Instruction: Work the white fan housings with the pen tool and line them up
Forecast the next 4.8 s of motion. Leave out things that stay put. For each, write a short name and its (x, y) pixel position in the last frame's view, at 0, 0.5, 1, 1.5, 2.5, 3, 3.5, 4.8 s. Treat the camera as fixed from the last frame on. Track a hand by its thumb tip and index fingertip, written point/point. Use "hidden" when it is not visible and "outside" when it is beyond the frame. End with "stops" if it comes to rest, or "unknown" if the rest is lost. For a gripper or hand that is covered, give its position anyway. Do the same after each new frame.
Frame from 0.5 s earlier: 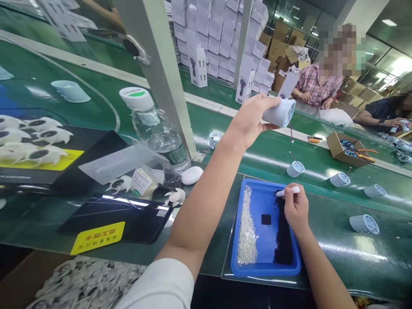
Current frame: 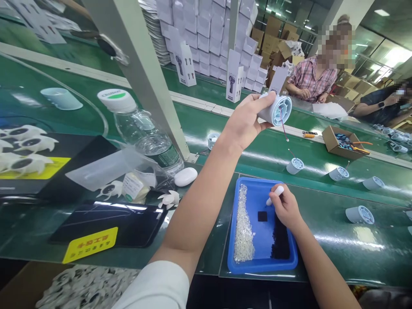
white pen tool: (275, 196) (275, 201) (307, 182) (308, 182) (296, 181) (299, 188) (294, 176) (267, 189)
bluish-white fan housing: (276, 110) (279, 127) (283, 152) (284, 153) (294, 159) (297, 169) (293, 147) (285, 161)
bluish-white fan housing: (213, 142) (213, 142) (213, 142) (213, 142) (213, 142) (213, 142) (213, 142) (259, 128)
left hand: (277, 86)/(267, 101) (286, 113)/(279, 118) (300, 149)/(292, 150) (299, 149)/(292, 150) (311, 144)/(296, 156) (305, 147)/(290, 162) (307, 154)/(290, 139) (260, 134)/(265, 115)
right hand: (269, 190)/(271, 196) (274, 201)/(270, 202) (308, 184)/(305, 179) (309, 184)/(305, 179) (293, 186)/(285, 182) (298, 189)/(284, 184) (299, 181)/(290, 177) (269, 189)/(266, 187)

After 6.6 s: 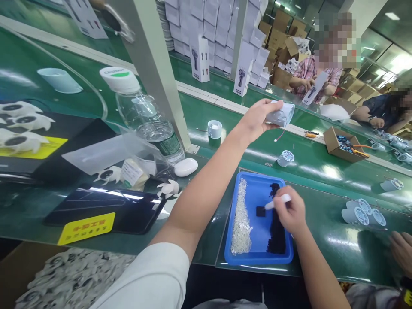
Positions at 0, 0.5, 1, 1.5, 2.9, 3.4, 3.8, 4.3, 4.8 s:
white pen tool: (277, 202) (309, 178) (309, 180) (284, 183) (286, 177) (280, 188) (273, 188) (267, 187) (280, 188)
bluish-white fan housing: (281, 113) (291, 147) (295, 151) (312, 167) (286, 162) stops
bluish-white fan housing: (214, 130) (214, 130) (214, 130) (214, 130) (228, 140) (241, 142) (239, 151) (241, 149) (245, 150)
left hand: (281, 104)/(280, 107) (293, 137)/(291, 141) (300, 145)/(295, 146) (312, 148)/(296, 159) (248, 149)/(244, 146) (260, 149)/(260, 140) (258, 158)/(257, 148) (255, 153)/(257, 138) (257, 154)/(259, 133)
right hand: (273, 196)/(274, 202) (310, 185)/(308, 177) (311, 183)/(307, 174) (275, 185)/(271, 179) (281, 182)/(283, 172) (278, 189)/(277, 188) (272, 184)/(269, 187) (266, 186)/(265, 186) (279, 184)/(276, 181)

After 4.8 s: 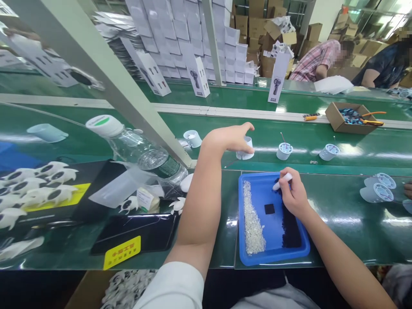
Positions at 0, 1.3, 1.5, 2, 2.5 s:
white pen tool: (282, 181) (287, 180) (283, 181) (291, 185) (307, 174)
bluish-white fan housing: (245, 149) (251, 144) (254, 141) (272, 118) (282, 136)
left hand: (252, 152)/(251, 130) (268, 143)/(255, 127) (269, 142)/(257, 125) (278, 110)/(265, 107) (286, 123)/(283, 130)
right hand: (280, 178)/(277, 174) (286, 173)/(281, 170) (279, 178)/(276, 172) (288, 182)/(286, 178) (308, 172)/(305, 172)

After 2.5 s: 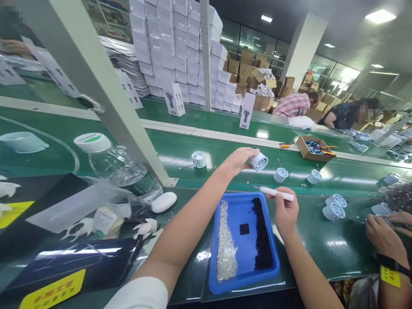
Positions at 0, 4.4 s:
bluish-white fan housing: (258, 160) (266, 178)
bluish-white fan housing: (199, 160) (233, 170)
left hand: (260, 151)/(257, 156) (228, 167)/(226, 164)
right hand: (277, 192)/(276, 192) (267, 188)/(267, 192)

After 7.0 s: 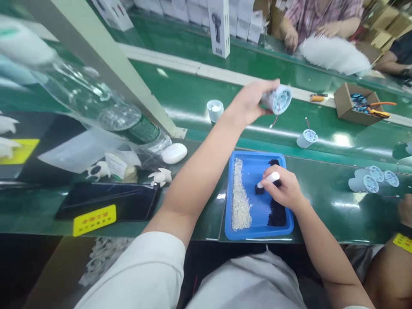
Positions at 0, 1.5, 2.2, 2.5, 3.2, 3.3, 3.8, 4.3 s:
white pen tool: (268, 180) (292, 155) (303, 153) (281, 160) (269, 164) (269, 164) (277, 165) (272, 165)
bluish-white fan housing: (277, 99) hidden (285, 132) (283, 136) stops
bluish-white fan housing: (215, 110) (215, 110) (215, 110) (245, 122) (247, 96) (247, 97) (253, 96) (257, 97)
left hand: (277, 81)/(279, 88) (310, 112)/(287, 126) (267, 140)/(278, 126) (245, 130)/(256, 119) (243, 110)/(252, 99) (244, 110)/(253, 99) (249, 111)/(258, 98) (251, 112)/(262, 98)
right hand: (265, 177)/(266, 180) (293, 159)/(276, 157) (300, 157)/(303, 156) (278, 159)/(278, 157) (264, 162)/(265, 164) (265, 162)/(266, 165) (270, 163)/(271, 167) (263, 162)/(267, 166)

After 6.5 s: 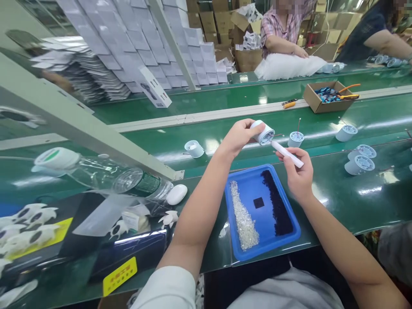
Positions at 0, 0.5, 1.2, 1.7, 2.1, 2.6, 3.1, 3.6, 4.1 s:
white pen tool: (287, 154) (288, 154) (289, 156) (286, 161) (288, 159) (275, 165) (280, 162) (278, 153) (277, 156)
bluish-white fan housing: (262, 132) (263, 133) (264, 133) (267, 139) (270, 135) (270, 144) (278, 139) (251, 124) (255, 148)
left hand: (267, 125)/(262, 130) (268, 124)/(260, 129) (271, 126)/(262, 129) (271, 127)/(263, 133) (272, 119)/(263, 132) (268, 122)/(259, 139) (289, 129)/(272, 137) (260, 128)/(250, 124) (250, 161)/(255, 136)
right hand: (286, 155)/(287, 152) (287, 157)/(287, 152) (289, 156)/(289, 152) (287, 160)/(282, 155) (286, 158)/(281, 152) (272, 166)/(262, 174) (278, 162)/(267, 163) (275, 158)/(267, 163) (273, 158)/(269, 155)

